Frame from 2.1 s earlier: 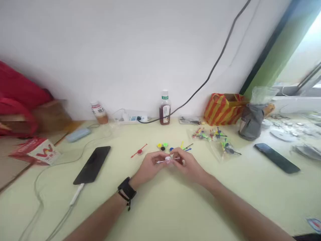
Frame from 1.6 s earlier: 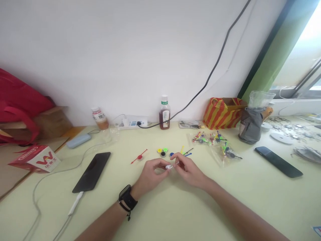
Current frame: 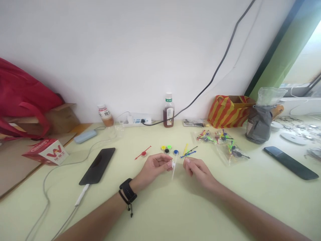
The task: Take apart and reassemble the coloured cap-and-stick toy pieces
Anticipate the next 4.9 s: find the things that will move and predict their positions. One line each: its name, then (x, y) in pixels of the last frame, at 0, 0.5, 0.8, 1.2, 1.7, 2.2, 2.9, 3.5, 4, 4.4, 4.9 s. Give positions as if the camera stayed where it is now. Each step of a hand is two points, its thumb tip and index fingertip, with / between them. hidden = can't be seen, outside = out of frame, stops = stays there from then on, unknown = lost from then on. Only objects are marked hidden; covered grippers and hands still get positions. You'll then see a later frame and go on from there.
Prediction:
white cap-and-stick toy: (174, 165) (173, 164) (173, 162) (172, 162) (167, 157) (167, 166) (153, 155) (152, 153) stops
blue cap: (176, 152) (176, 152) (176, 152) (176, 152) (176, 152) (176, 152) (176, 152) (175, 153) (174, 156) (168, 163) (171, 163)
blue stick: (190, 154) (190, 154) (190, 154) (190, 154) (187, 155) (187, 154) (184, 154) (184, 154) (182, 158) (181, 155) (183, 159)
left hand: (172, 164)/(173, 161) (172, 163)/(174, 161) (171, 163)/(172, 160) (170, 161)/(171, 158) (158, 146)/(167, 154) (170, 168)/(170, 167) (168, 168)/(168, 169) (167, 168)/(169, 161) (170, 169)/(172, 157) (172, 166)/(170, 164) (175, 170)/(174, 161)
right hand: (186, 160)/(193, 177) (178, 172)/(174, 164) (181, 169)/(182, 173) (180, 167)/(181, 169) (192, 158)/(188, 156) (192, 156)/(190, 158) (190, 156)/(189, 157) (189, 157)/(185, 157) (188, 160)/(179, 160) (188, 161)/(179, 161) (183, 161)/(179, 160)

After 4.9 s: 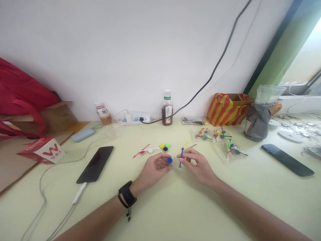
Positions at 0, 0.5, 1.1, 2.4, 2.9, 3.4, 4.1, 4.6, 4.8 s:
blue cap: (170, 161) (172, 163) (174, 168) (173, 163) (174, 164) (172, 162) (161, 162) (161, 163) (156, 159)
blue stick: (181, 157) (171, 165) (172, 169) (174, 164) (175, 166) (175, 164) (163, 164) (162, 162) (158, 158)
black stick: (192, 147) (192, 147) (192, 147) (192, 147) (192, 147) (192, 147) (192, 147) (188, 152) (188, 153)
left hand: (173, 168)/(172, 159) (176, 170)/(176, 162) (175, 171)/(175, 171) (172, 164)/(173, 160) (173, 167)/(174, 162) (172, 163)/(174, 160) (168, 162)/(164, 160) (165, 161)/(160, 163) (158, 156)/(160, 156)
right hand: (181, 159)/(177, 158) (180, 168)/(172, 159) (180, 167)/(176, 160) (179, 163)/(183, 166) (179, 167)/(175, 155) (179, 165)/(180, 170) (187, 159)/(182, 155) (194, 159)/(188, 153) (196, 157)/(189, 155)

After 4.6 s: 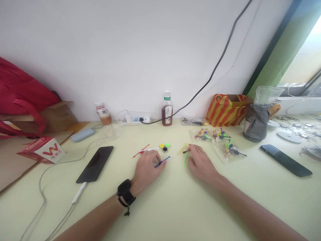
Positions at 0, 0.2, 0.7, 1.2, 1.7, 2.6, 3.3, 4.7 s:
blue cap: (160, 163) (156, 159) (148, 155) stops
blue stick: (161, 162) (157, 158) (147, 155) stops
black cap: (165, 149) (165, 149) (166, 150) (169, 161) (171, 171) (171, 166) stops
black stick: (187, 151) (187, 152) (186, 151) (183, 154) (180, 152) (171, 166) (172, 167) (176, 165)
left hand: (165, 161)/(159, 163) (158, 156)/(160, 156) (169, 169)/(172, 152) (168, 166)/(173, 162) (175, 177)/(174, 171) (175, 170)/(177, 166) (175, 169)/(178, 166) (173, 168)/(171, 163)
right hand: (194, 159)/(187, 153) (196, 157)/(189, 155) (194, 156)/(184, 153) (186, 157)/(179, 156) (185, 156)/(179, 156) (179, 169)/(175, 161) (179, 168)/(178, 170) (183, 163)/(181, 144)

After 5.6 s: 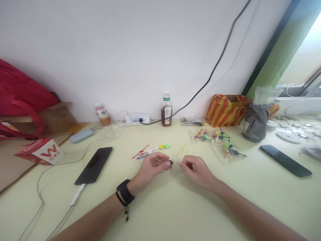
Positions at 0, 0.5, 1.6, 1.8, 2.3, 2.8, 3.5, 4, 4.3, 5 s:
black cap: (171, 163) (170, 163) (168, 163) (167, 163) (166, 163) (157, 160) (149, 154) stops
black stick: (173, 164) (171, 163) (170, 163) (168, 164) (166, 163) (160, 159) (151, 153) stops
yellow cap: (161, 147) (161, 147) (161, 147) (161, 147) (161, 147) (161, 147) (161, 147) (161, 147) (162, 157) (165, 159)
yellow stick: (181, 150) (183, 147) (185, 150) (179, 152) (175, 152) (174, 149) (172, 151) (172, 151) (172, 158) (175, 159)
left hand: (170, 164)/(170, 160) (170, 161)/(171, 160) (169, 159)/(170, 162) (169, 158)/(170, 162) (167, 157)/(170, 161) (161, 159)/(164, 160) (166, 166)/(167, 161) (165, 165)/(165, 162) (164, 164)/(164, 152) (169, 162)/(168, 158)
right hand: (180, 164)/(189, 172) (186, 161)/(177, 154) (189, 154)/(182, 149) (188, 156)/(182, 156) (183, 162)/(170, 152) (182, 158)/(173, 156) (178, 163)/(170, 156) (175, 167)/(169, 156) (179, 162)/(178, 167) (183, 162)/(186, 168)

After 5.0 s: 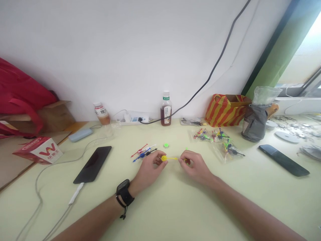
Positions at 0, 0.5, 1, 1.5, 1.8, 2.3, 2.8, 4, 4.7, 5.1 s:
yellow cap: (164, 158) (165, 160) (170, 165) (170, 163) (168, 161) (171, 168) (177, 171) (173, 165) stops
yellow stick: (174, 159) (176, 162) (169, 167) (172, 165) (167, 162) (172, 168) (180, 173) (175, 168) (172, 163) (174, 165)
left hand: (168, 161)/(167, 158) (172, 169)/(170, 158) (173, 169)/(177, 162) (173, 169)/(175, 164) (171, 166)/(172, 161) (172, 170)/(172, 169) (177, 177)/(180, 170) (173, 169)/(174, 163) (171, 165)/(170, 161) (171, 166)/(172, 163)
right hand: (182, 161)/(185, 167) (181, 164)/(185, 172) (178, 168)/(180, 176) (177, 166)/(176, 153) (174, 169)/(170, 159) (178, 161)/(175, 156) (180, 158)/(177, 155) (174, 166)/(176, 166) (179, 165)/(191, 177) (176, 167)/(175, 161)

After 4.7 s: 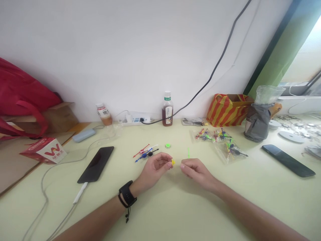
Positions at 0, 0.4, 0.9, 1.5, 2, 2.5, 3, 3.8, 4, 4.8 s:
yellow cap: (173, 163) (174, 164) (171, 161) (170, 164) (164, 166) (143, 160) stops
yellow stick: (174, 163) (175, 165) (173, 162) (171, 165) (166, 167) (144, 157) stops
green cap: (168, 145) (168, 145) (168, 145) (168, 145) (168, 145) (168, 145) (168, 145) (168, 145) (168, 145) (170, 162)
green stick: (189, 153) (189, 153) (189, 153) (188, 157) (188, 160) (188, 157) (193, 159) hidden hidden (181, 163)
left hand: (173, 165)/(172, 162) (173, 166)/(173, 163) (171, 163)/(170, 160) (170, 161)/(173, 163) (167, 166)/(168, 168) (171, 173)/(176, 169) (169, 171)/(174, 167) (168, 167)/(167, 156) (168, 167)/(166, 154) (167, 164)/(169, 162)
right hand: (181, 165)/(192, 177) (177, 168)/(176, 161) (184, 157)/(197, 175) (179, 162)/(179, 163) (192, 157)/(186, 157) (193, 157)/(192, 160) (191, 157)/(189, 158) (181, 162)/(174, 151) (180, 162)/(173, 151) (181, 166)/(187, 169)

